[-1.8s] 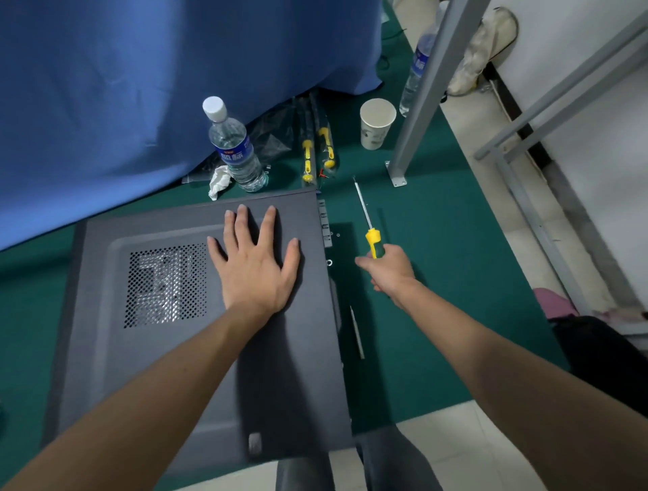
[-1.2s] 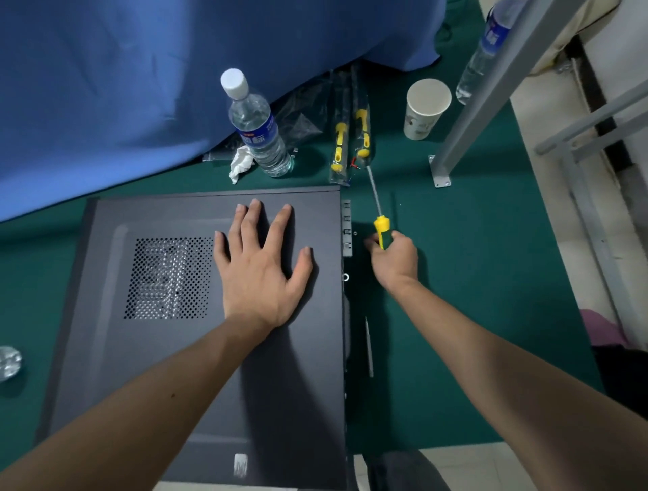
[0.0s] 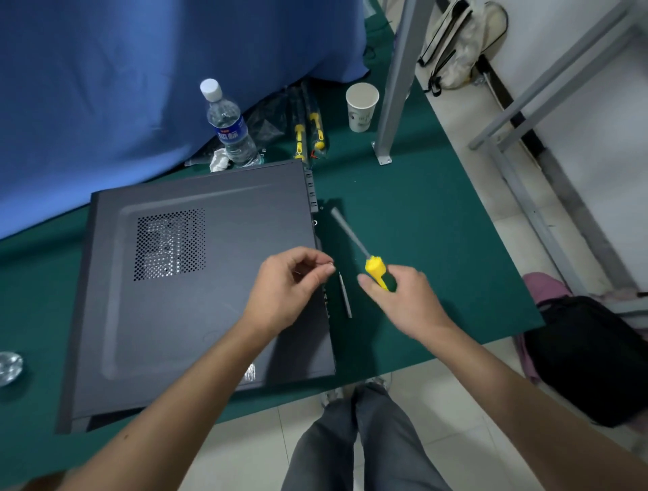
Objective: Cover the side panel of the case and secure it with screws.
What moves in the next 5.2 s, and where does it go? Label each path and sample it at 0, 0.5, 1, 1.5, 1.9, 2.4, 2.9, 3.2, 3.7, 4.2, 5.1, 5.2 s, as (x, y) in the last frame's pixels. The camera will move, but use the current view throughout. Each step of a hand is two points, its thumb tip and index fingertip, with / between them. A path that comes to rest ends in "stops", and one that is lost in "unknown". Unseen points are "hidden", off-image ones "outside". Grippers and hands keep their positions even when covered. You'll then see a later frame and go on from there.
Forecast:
yellow and green screwdriver: (375, 265) (384, 282) (399, 282) (398, 282) (396, 274) (418, 258) (422, 260) (407, 278) (396, 288) (401, 292) stops
small metal screw: (333, 264) (310, 264) (320, 258) (323, 265) (327, 265) (345, 253) (356, 264) (342, 283) (333, 288) (335, 296) stops
left hand: (331, 270)/(331, 267) (309, 270)/(305, 264) (317, 262)/(315, 257) (318, 260)/(317, 258) (323, 259)/(320, 259) (340, 252)/(336, 251) (353, 262)/(352, 265) (340, 279)/(336, 279) (328, 286)/(331, 286) (332, 296)/(329, 295) stops
right hand: (357, 273)/(382, 294) (389, 289)/(406, 292) (404, 289)/(423, 297) (408, 287)/(426, 293) (412, 288)/(419, 270) (446, 253)/(449, 254) (455, 255)/(457, 249) (440, 272)/(440, 266) (431, 283)/(427, 276) (438, 287)/(432, 279) (438, 296)/(432, 284) (437, 295)/(432, 283)

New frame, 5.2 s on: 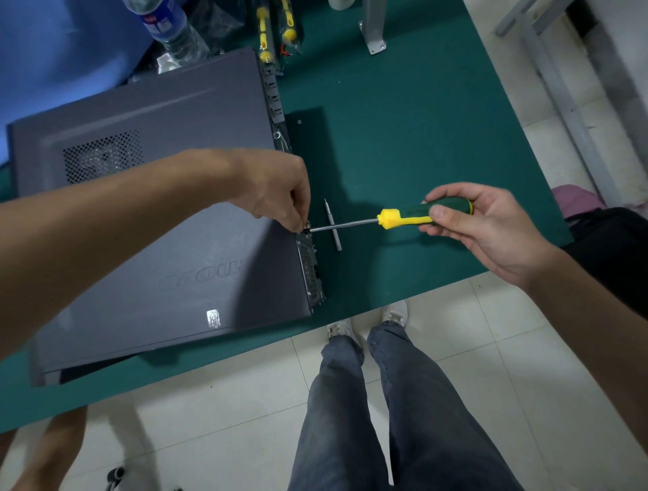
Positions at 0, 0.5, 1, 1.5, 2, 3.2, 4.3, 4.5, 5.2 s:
left hand: (304, 229)/(299, 232) (278, 208)/(269, 177) stops
right hand: (435, 215)/(429, 201) (418, 200)/(420, 210) (418, 198)/(420, 201) (417, 197)/(419, 209) (421, 190)/(424, 203) (424, 193)/(425, 192) (425, 195)/(430, 186) (418, 175)/(419, 195) (423, 166)/(423, 196)

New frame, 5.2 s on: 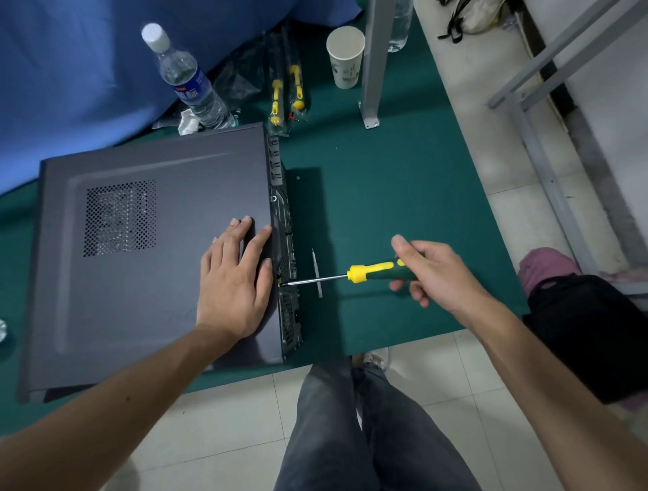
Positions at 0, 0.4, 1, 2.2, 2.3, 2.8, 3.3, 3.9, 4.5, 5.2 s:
yellow and green screwdriver: (356, 273) (357, 275) (357, 278) (302, 159) (308, 156) (330, 130) (349, 164) (374, 184) (357, 138) (343, 135)
small metal screw: (298, 177) (298, 177) (298, 177) hidden hidden hidden (313, 181) (298, 162) (284, 131) (277, 144)
left hand: (264, 259)/(261, 230) (264, 259)/(262, 230) (264, 259)/(262, 230) (239, 142)/(228, 132) (238, 140)/(227, 132) (279, 166)/(278, 151) (308, 173)/(313, 164) (297, 152)/(298, 141) (281, 124)/(288, 120) (275, 141)/(279, 139)
right hand: (391, 242)/(392, 265) (388, 258)/(392, 266) (383, 267)/(386, 268) (307, 179)/(310, 184) (300, 174)/(306, 180) (296, 159)/(299, 158) (330, 170)/(348, 196) (367, 188)/(397, 195) (376, 151)/(363, 135) (360, 140)/(365, 125)

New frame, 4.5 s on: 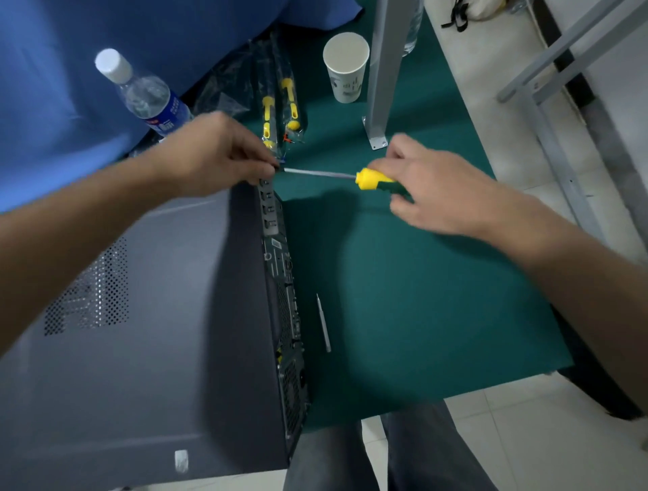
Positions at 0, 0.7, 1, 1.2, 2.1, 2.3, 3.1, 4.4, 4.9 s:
yellow and green screwdriver: (366, 179) (348, 177) (344, 182) (342, 180) (340, 169) stops
small metal screw: (277, 168) (270, 181) (268, 187) stops
left hand: (273, 170)/(281, 164) (267, 187)/(271, 186) (263, 189)/(265, 193) (266, 185)/(270, 189) (237, 159)/(231, 180) stops
right hand: (390, 195)/(373, 175) (370, 183)/(375, 165) (367, 188)/(371, 172) (364, 186)/(369, 171) (372, 152)/(380, 156) (377, 144)/(382, 157) (376, 143)/(379, 159) (377, 134)/(381, 165) (378, 147)/(381, 155)

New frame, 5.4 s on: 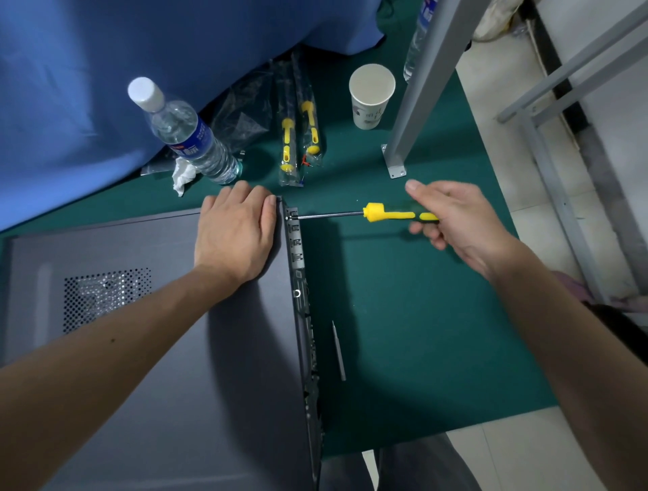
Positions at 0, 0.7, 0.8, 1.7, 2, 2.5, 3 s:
yellow and green screwdriver: (374, 212) (372, 217) (370, 220) (370, 226) (399, 255) (383, 346) (374, 395)
left hand: (267, 195)/(259, 211) (268, 195)/(260, 212) (267, 196)/(259, 212) (267, 195)/(259, 210) (270, 216)/(254, 195) (273, 364)/(253, 310) (256, 365)/(233, 311)
right hand: (406, 187)/(411, 204) (406, 196)/(409, 208) (406, 196)/(407, 210) (412, 197)/(408, 223) (409, 278)/(406, 277) (374, 366)/(393, 355) (280, 443)/(317, 369)

